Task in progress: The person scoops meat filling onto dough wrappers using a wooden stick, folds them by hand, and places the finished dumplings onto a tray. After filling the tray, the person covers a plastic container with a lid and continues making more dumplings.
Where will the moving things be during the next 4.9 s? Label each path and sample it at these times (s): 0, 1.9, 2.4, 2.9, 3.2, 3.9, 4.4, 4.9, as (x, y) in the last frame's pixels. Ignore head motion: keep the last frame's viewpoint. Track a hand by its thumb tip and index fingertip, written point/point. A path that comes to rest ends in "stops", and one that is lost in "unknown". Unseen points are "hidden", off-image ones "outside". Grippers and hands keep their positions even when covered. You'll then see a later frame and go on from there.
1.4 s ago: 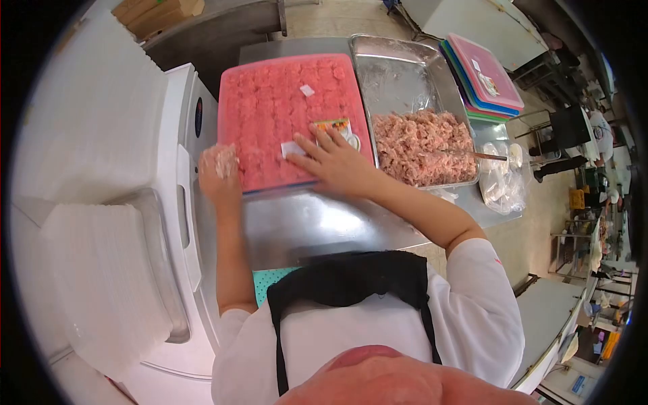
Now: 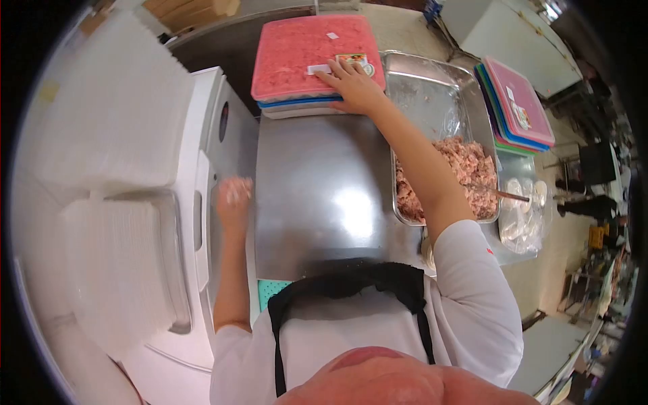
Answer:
clear plastic tray: hidden hidden (308, 203) (316, 184) (325, 186) stops
wooden-handled filling spreader: (494, 192) (494, 192) (494, 192) (494, 192) (494, 192) (515, 203) (495, 190) (490, 184)
meat dumpling in a round wrapper: (237, 190) hidden (226, 292) (293, 233) (329, 222) (472, 212) (433, 180) (368, 136)

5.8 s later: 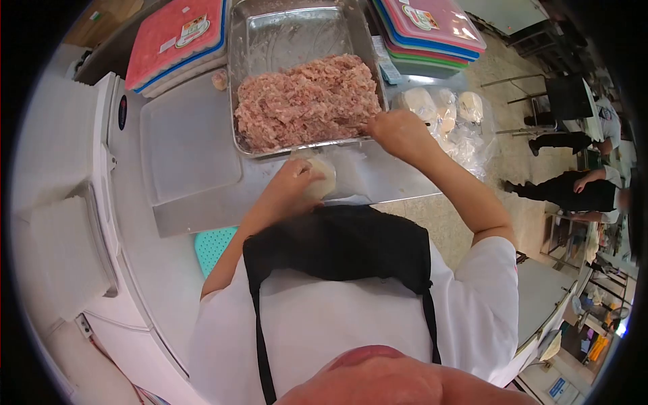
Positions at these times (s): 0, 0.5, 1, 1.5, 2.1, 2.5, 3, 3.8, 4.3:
wooden-handled filling spreader: (349, 127) (342, 134) (346, 130) (344, 130) (336, 87) (331, 108) (320, 100) (318, 114) (318, 132)
meat dumpling in a round wrapper: hidden hidden (316, 164) (309, 164) (307, 106) (293, 107) (266, 111) (292, 121) (292, 139)
left hand: (316, 188)/(315, 178) (296, 163)/(297, 161) (296, 153)/(297, 153) (305, 167)/(297, 158) (291, 96)/(297, 85) (246, 95)/(285, 80) (243, 98)/(267, 83) (309, 131)/(295, 110) (307, 147)/(296, 114)
right hand: (374, 129)/(385, 129) (372, 133)/(381, 136) (371, 137)/(381, 138) (370, 135)/(381, 137) (356, 108)/(348, 109) (366, 133)/(361, 120) (362, 123)/(359, 110) (366, 129)/(358, 117) (366, 142)/(358, 129)

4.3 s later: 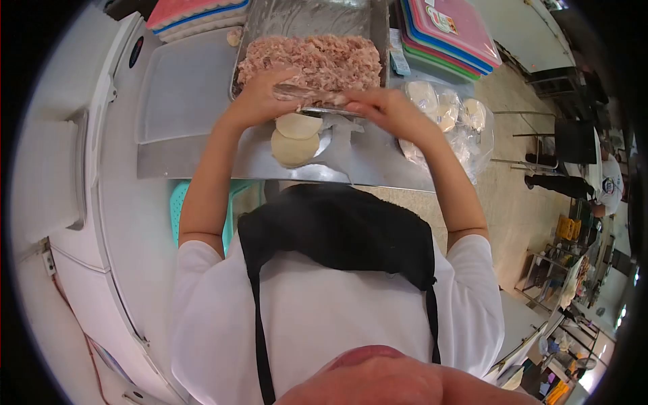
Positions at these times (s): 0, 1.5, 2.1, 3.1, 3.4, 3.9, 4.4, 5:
wooden-handled filling spreader: (314, 95) (343, 90) (370, 103) (361, 109) (347, 77) (308, 65) (333, 59) (359, 89)
meat dumpling in a round wrapper: (286, 91) (223, 37) stops
meat dumpling in a round wrapper: hidden hidden (306, 128) (287, 104) (276, 67) (271, 58) (279, 60) (253, 44)
left hand: (298, 102)/(296, 70) (228, 42)/(216, 21) (302, 133)/(307, 118) (267, 88)/(275, 82) (264, 57)/(271, 51) (231, 41)/(265, 33) (238, 39)/(282, 38) (250, 43)/(251, 26)
right hand: (358, 105)/(353, 94) (357, 117)/(363, 115) (396, 109)/(408, 113) (381, 113)/(387, 119) (370, 88)/(373, 96) (338, 80)/(337, 67) (357, 84)/(356, 73) (385, 88)/(392, 88)

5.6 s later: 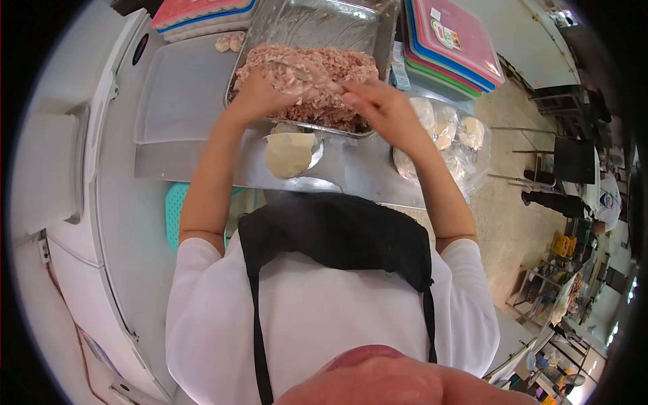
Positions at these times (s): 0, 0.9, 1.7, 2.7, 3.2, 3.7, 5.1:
wooden-handled filling spreader: (312, 79) (333, 88) (318, 78) (356, 102) (339, 102) (338, 115) (317, 90)
meat dumpling in a round wrapper: (278, 79) (272, 82) (284, 84) (197, 55) (209, 41) stops
meat dumpling in a round wrapper: hidden hidden hidden hidden hidden (298, 147) (257, 95)
left hand: (300, 99)/(293, 62) (290, 97)/(284, 72) (298, 101)/(300, 71) (203, 62)/(194, 47) (213, 49)/(204, 27) (291, 155)/(298, 141) (228, 90)/(248, 80)
right hand: (354, 100)/(350, 93) (372, 102)/(368, 92) (361, 100)/(363, 89) (372, 109)/(374, 104) (360, 113)/(362, 106) (367, 124)/(371, 128) (331, 110)/(325, 118)

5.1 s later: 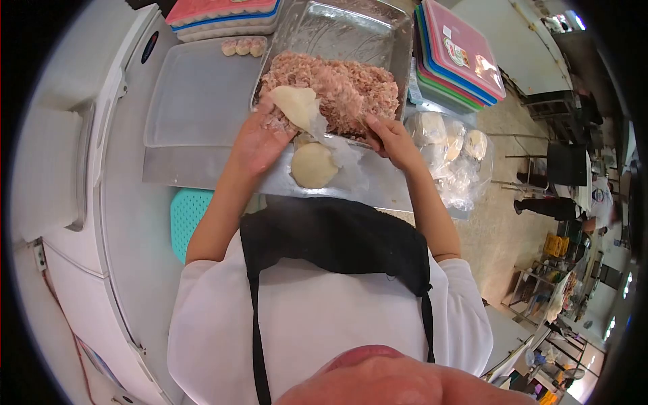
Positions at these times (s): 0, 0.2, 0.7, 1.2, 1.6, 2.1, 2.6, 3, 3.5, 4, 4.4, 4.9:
wooden-handled filling spreader: (350, 104) (337, 86) (348, 56) (331, 89) (345, 88) (355, 104) (361, 92) (351, 97) (326, 84) (361, 96) (357, 93) (298, 92)
meat dumpling in a round wrapper: (297, 105) (305, 107) (299, 71) (298, 75) (298, 73) (328, 103) (315, 93) (319, 94) (295, 77) (208, 57) (215, 46) (215, 50)
left hand: (269, 97)/(286, 89) (274, 96)/(291, 84) (276, 63)/(288, 48) (255, 63)/(289, 52) (283, 55)/(299, 47) (337, 113)/(347, 86) (328, 105)/(318, 77) (329, 106)/(327, 74) (309, 94)/(307, 57) (213, 64)/(204, 51) (220, 48)/(205, 29) (266, 104)/(267, 93)
right hand: (365, 124)/(356, 131) (336, 129)/(335, 130) (360, 92)/(349, 88) (367, 112)/(363, 97) (388, 100)/(380, 87) (390, 116)/(381, 109) (396, 108)/(390, 97) (394, 111)/(387, 100) (372, 102)/(368, 88) (376, 103)/(377, 96) (373, 105)/(374, 95) (325, 98)/(335, 98)

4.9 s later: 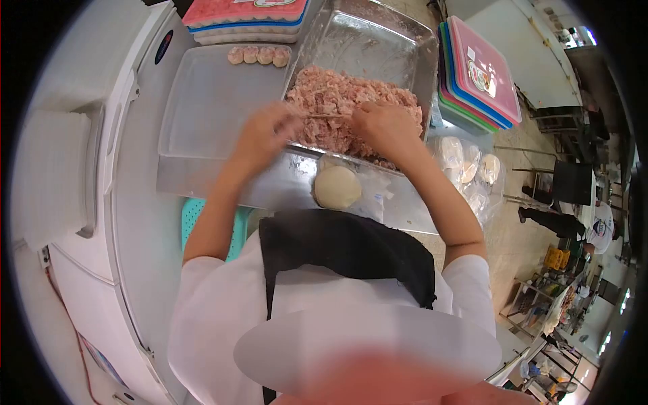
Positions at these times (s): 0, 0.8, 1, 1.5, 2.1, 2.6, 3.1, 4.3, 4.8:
wooden-handled filling spreader: (328, 115) (332, 142) (334, 139) (364, 141) (361, 121) (367, 133) (391, 119) (378, 114) (420, 110)
meat dumpling in a round wrapper: hidden (347, 194) (347, 192) (339, 185) (355, 172) (341, 164) (363, 135) (342, 91) (374, 91)
left hand: (295, 128)/(297, 116) (345, 199)/(344, 190) (334, 178)/(339, 174) (338, 174)/(338, 169) (347, 180)/(349, 174) (327, 159)/(332, 160) (353, 124)/(355, 110) (301, 73)/(344, 70) (392, 103)/(380, 67)
right hand: (356, 124)/(365, 125) (342, 153)/(350, 150) (348, 149)/(351, 153) (369, 161)/(365, 170) (372, 143)/(366, 154) (380, 157)/(370, 164) (408, 145)/(395, 141) (417, 143)/(413, 127) (449, 136)/(440, 126)

